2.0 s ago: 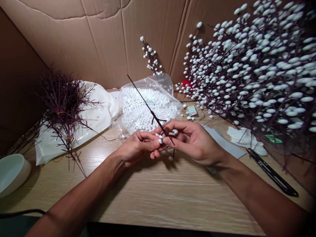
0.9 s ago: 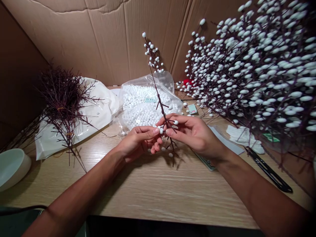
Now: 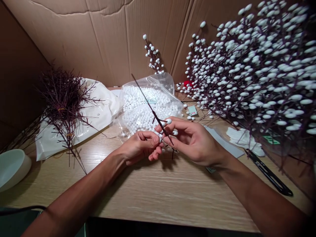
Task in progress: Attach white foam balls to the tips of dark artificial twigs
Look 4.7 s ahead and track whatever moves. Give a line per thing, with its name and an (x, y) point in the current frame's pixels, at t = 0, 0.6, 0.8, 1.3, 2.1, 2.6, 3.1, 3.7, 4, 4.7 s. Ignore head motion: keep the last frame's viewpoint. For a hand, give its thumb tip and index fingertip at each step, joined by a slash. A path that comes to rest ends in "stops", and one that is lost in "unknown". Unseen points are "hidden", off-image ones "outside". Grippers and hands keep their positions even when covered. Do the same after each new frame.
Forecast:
dark artificial twig: (161, 126) (168, 124) (167, 124) (166, 126) (163, 126) (162, 127) (161, 128) (162, 127) (165, 123) (166, 121)
white foam ball: (161, 138) (162, 137) (161, 138) (161, 138) (161, 139) (160, 139) (161, 139) (160, 138) (161, 133) (160, 127)
left hand: (164, 139)/(159, 145) (163, 137)/(162, 145) (164, 138)/(162, 144) (165, 138)/(161, 144) (165, 140)/(161, 145) (165, 139)/(160, 146) (166, 140)/(159, 146) (166, 138)/(160, 144) (164, 133)/(163, 141) (159, 124)/(161, 132)
right hand: (163, 138)/(161, 140) (164, 136)/(161, 131) (164, 136)/(161, 133) (163, 137)/(162, 137) (162, 142)/(164, 138) (163, 139)/(163, 137) (163, 139)/(164, 139) (162, 139)/(161, 136) (163, 133)/(159, 127) (163, 128)/(162, 125)

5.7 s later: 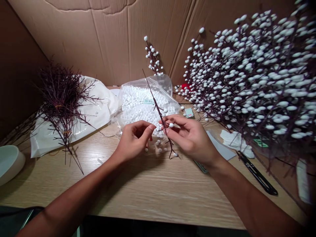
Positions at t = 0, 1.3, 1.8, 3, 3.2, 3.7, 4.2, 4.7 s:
dark artificial twig: (162, 122) (156, 126) (155, 124) (183, 139) (171, 146) (171, 148) (171, 150) (168, 149)
left hand: (158, 125)/(157, 131) (144, 115)/(143, 125) (138, 114)/(139, 120) (150, 122)/(150, 137) (159, 140)/(159, 143) (162, 149)/(162, 151) (161, 145)/(160, 148) (161, 131)/(159, 132)
right hand: (161, 129)/(162, 127) (162, 126)/(157, 131) (168, 116)/(162, 126) (184, 108)/(184, 112) (163, 124)/(163, 129) (162, 127)/(163, 130) (160, 130)/(163, 136) (156, 134)/(163, 139)

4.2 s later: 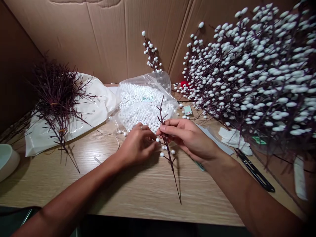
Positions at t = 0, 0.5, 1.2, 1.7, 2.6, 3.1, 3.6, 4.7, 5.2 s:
dark artificial twig: (168, 148) (165, 147) (164, 149) (164, 148) (163, 148) (166, 145) (169, 144) stops
left hand: (158, 143)/(158, 145) (158, 128)/(156, 130) (159, 132)/(156, 130) (159, 134)/(153, 131) (158, 130)/(152, 130) (155, 127)/(151, 126) (155, 128)/(156, 127) (157, 130)/(156, 131) (155, 131)/(154, 130)

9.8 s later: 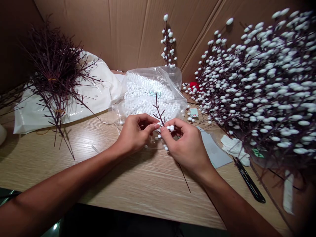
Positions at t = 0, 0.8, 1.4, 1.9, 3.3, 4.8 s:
dark artificial twig: (170, 142) (171, 141) (170, 141) (170, 141) (170, 139) (171, 136)
left hand: (161, 125)/(160, 125) (168, 127)/(159, 129) (168, 127)/(160, 129) (169, 127)/(160, 129) (160, 123)/(160, 127) (163, 118)/(159, 120)

